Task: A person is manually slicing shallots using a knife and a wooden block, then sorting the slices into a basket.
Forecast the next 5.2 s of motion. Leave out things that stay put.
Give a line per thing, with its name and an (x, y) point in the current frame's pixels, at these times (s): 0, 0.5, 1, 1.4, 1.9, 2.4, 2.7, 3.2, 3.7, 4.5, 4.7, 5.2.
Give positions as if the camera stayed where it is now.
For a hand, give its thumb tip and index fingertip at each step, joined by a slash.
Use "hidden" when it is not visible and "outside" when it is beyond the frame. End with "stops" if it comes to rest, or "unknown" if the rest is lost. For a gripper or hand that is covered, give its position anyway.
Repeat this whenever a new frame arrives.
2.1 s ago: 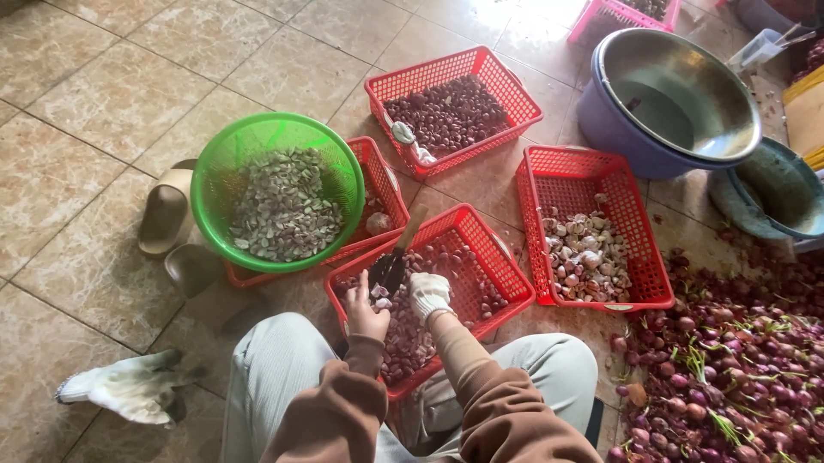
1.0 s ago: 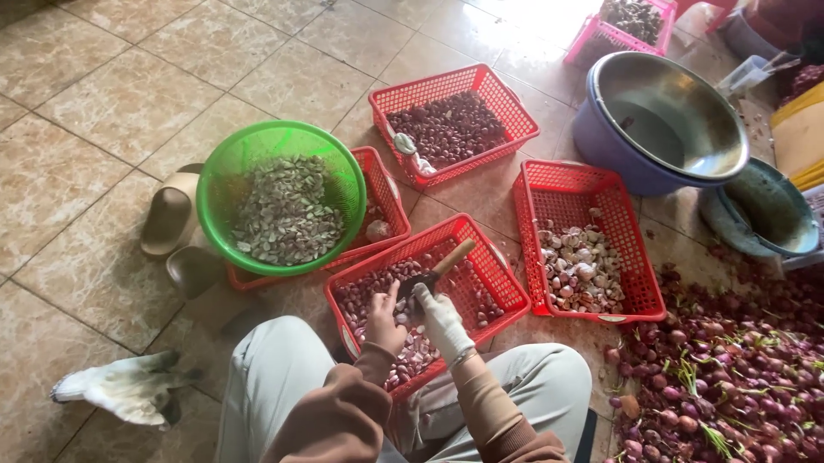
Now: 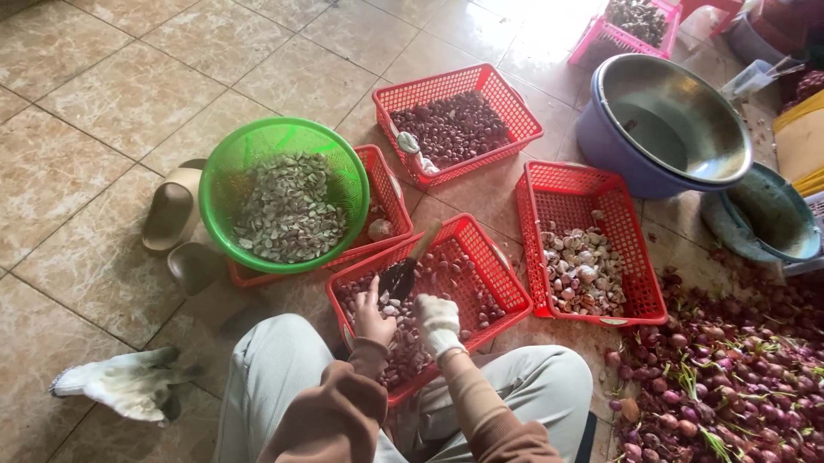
wooden-handled slicing knife: (409, 262) (434, 273) (431, 269) (410, 264) (414, 267) (435, 273) (433, 271) (436, 274) (425, 269) (436, 280) (444, 285) (446, 285)
handful of shallot slices: (388, 305) (407, 313) (402, 309) (390, 308) (392, 309) (404, 313) (403, 312) (406, 313) (397, 310) (405, 316) stops
left hand: (391, 319)/(380, 277) (399, 328)/(401, 282) (395, 323)/(395, 278) (388, 321)/(380, 277) (391, 320)/(381, 279) (404, 327)/(399, 281) (401, 326)/(399, 282) (403, 329)/(402, 281) (394, 324)/(391, 280) (406, 331)/(399, 287) (405, 330)/(409, 287) (406, 332)/(412, 288)
right hand: (417, 306)/(423, 307) (424, 285)/(418, 300) (414, 295)/(416, 317) (425, 308)/(423, 306) (420, 306)/(423, 304) (431, 280)/(430, 277) (419, 277)/(420, 288) (421, 285)/(418, 299) (421, 299)/(423, 320) (431, 292)/(423, 291) (434, 291)/(428, 296) (428, 291)/(433, 298)

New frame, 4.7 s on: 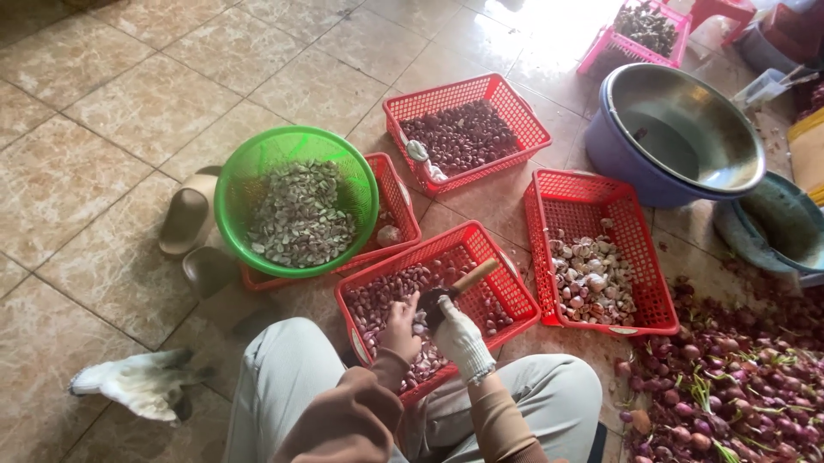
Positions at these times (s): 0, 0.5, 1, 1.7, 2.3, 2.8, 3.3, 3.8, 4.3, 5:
wooden-handled slicing knife: (453, 291) (455, 290) (458, 294) (438, 286) (431, 274) (448, 283) (413, 268) (399, 261) (447, 288) (455, 291)
handful of shallot slices: (420, 323) (419, 322) (422, 323) (409, 319) (404, 310) (420, 315) (396, 308) (385, 304) (415, 320) (421, 321)
left hand: (413, 335)/(418, 292) (415, 337)/(421, 293) (414, 338)/(423, 294) (402, 333)/(405, 289) (399, 324)/(397, 286) (403, 333)/(413, 289) (393, 319)/(383, 280) (394, 317)/(374, 283) (410, 335)/(414, 291) (413, 337)/(422, 292)
right hand: (443, 296)/(437, 301) (437, 297)/(442, 303) (444, 297)/(439, 304) (436, 319)/(438, 324) (453, 270)/(463, 279) (438, 293)/(427, 298) (438, 304)/(442, 293) (417, 294)/(419, 294) (450, 303)/(454, 300) (442, 301)/(441, 304)

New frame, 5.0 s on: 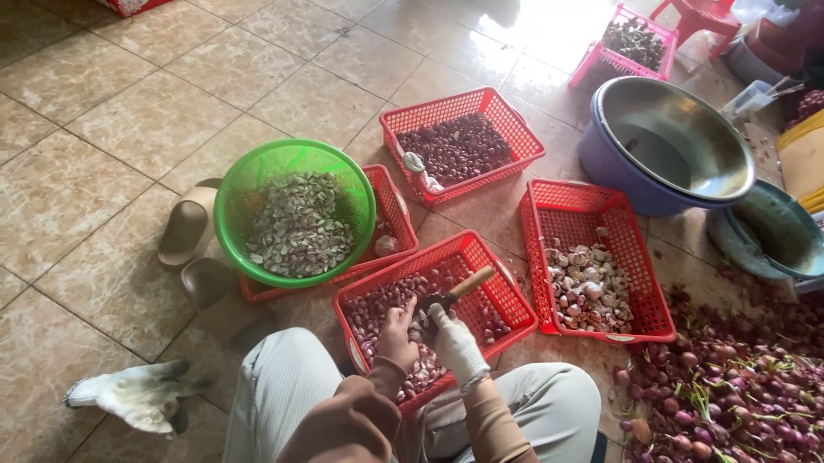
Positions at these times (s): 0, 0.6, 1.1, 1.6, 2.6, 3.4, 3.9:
wooden-handled slicing knife: (449, 297) (413, 281) (396, 268) (436, 287) (444, 292) (449, 295) (452, 298)
handful of shallot slices: (417, 328) (391, 318) (380, 313) (408, 323) (412, 327) (416, 328) (419, 328)
left hand: (409, 344)/(417, 299) (388, 329)/(386, 289) (382, 327)/(365, 287) (401, 341)/(402, 295) (405, 343)/(411, 297) stops
right hand: (437, 307)/(436, 311) (426, 327)/(431, 337) (403, 310)/(407, 310) (417, 284)/(419, 295) (434, 298)/(431, 311) stops

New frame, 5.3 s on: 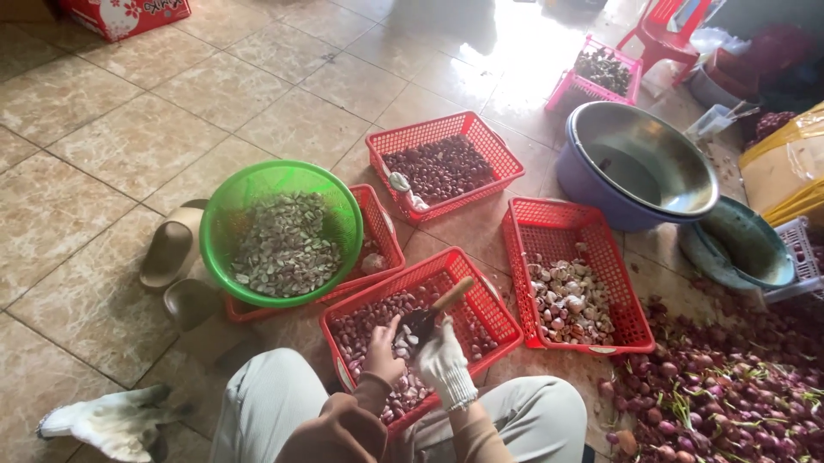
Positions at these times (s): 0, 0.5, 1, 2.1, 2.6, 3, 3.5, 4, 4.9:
wooden-handled slicing knife: (433, 310) (435, 312) (424, 305) (437, 314) (439, 313) (403, 294) (412, 301) (440, 311) (437, 312)
handful of shallot slices: (403, 342) (402, 345) (397, 342) (406, 348) (407, 346) (384, 335) (388, 337) (409, 347) (406, 349)
left hand: (394, 358)/(401, 315) (391, 361)/(401, 315) (390, 351)/(393, 310) (398, 362)/(404, 318) (399, 363)/(404, 317) (378, 346)/(375, 306) (390, 354)/(384, 312) (402, 361)/(406, 318) (399, 361)/(404, 317)
right hand: (438, 317)/(426, 310) (425, 320)/(416, 323) (399, 331)/(411, 320) (423, 318)/(418, 334) (422, 322)/(425, 341) (410, 353)/(414, 352) (404, 338)/(401, 335) (420, 339)/(425, 320) (429, 323)/(422, 339)

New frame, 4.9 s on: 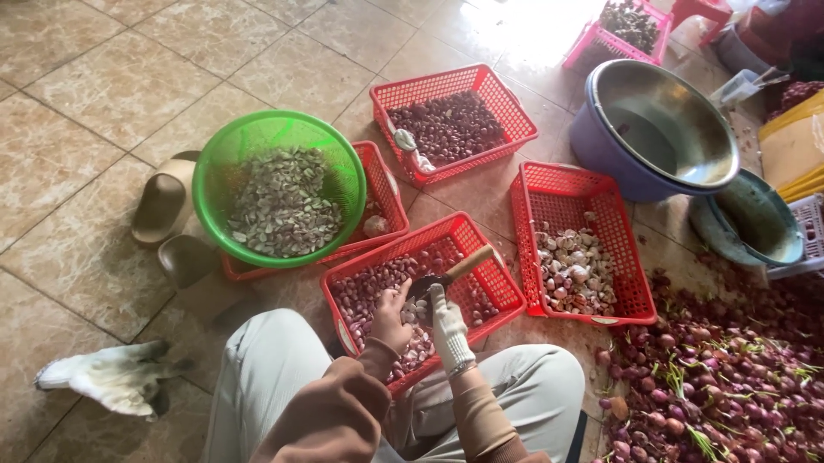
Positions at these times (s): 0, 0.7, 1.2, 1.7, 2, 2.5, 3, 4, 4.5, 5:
wooden-handled slicing knife: (445, 278) (413, 260) (440, 277) (393, 247) (399, 248) (440, 276) (446, 279) (409, 254) (416, 263) (435, 270)
handful of shallot slices: (412, 313) (390, 303) (406, 312) (375, 291) (378, 293) (404, 310) (411, 311) (387, 297) (391, 304) (407, 309)
left hand: (404, 324)/(412, 281) (390, 315)/(384, 274) (402, 324)/(405, 280) (377, 304)/(364, 264) (381, 305)/(367, 267) (403, 327)/(406, 282) (402, 323)/(411, 280) (385, 312)/(378, 269) (393, 315)/(384, 275) (403, 322)/(402, 278)
right hand: (437, 288)/(428, 304) (431, 297)/(435, 303) (433, 303)/(434, 282) (410, 302)/(416, 293) (419, 314)/(424, 308) (445, 275)/(423, 281) (439, 282)/(429, 285) (427, 300)/(428, 299) (412, 287)/(414, 282) (424, 276)/(420, 287)

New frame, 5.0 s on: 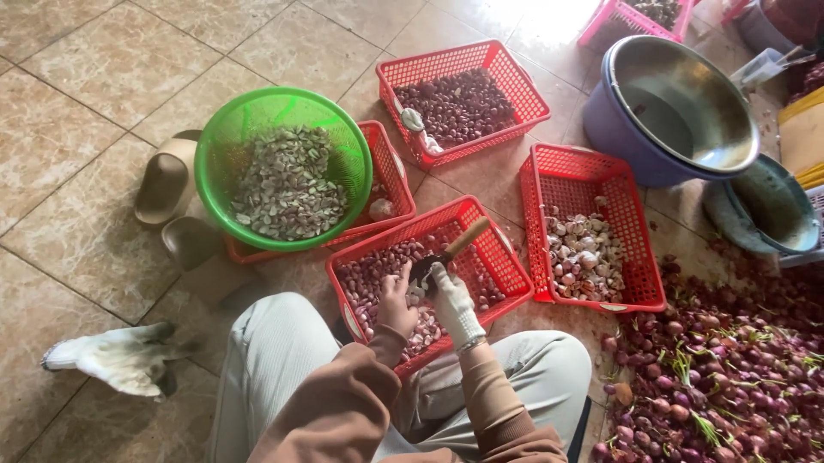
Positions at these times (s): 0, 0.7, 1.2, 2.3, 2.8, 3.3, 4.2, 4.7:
wooden-handled slicing knife: (444, 256) (430, 246) (425, 249) (409, 238) (413, 239) (446, 259) stops
handful of shallot slices: (415, 295) (401, 289) (400, 290) (389, 283) (393, 283) (415, 292) stops
left hand: (411, 307)/(411, 263) (401, 297)/(398, 254) (399, 300)/(395, 260) (400, 296)/(384, 258) (404, 295)/(387, 257) (405, 303)/(411, 261) stops
right hand: (433, 261)/(429, 273) (433, 296)/(438, 305) (443, 304)/(448, 303) (429, 286)/(428, 277) (415, 281)/(415, 272) (429, 255)/(434, 260) (432, 266)/(428, 285) (432, 271)/(430, 294)

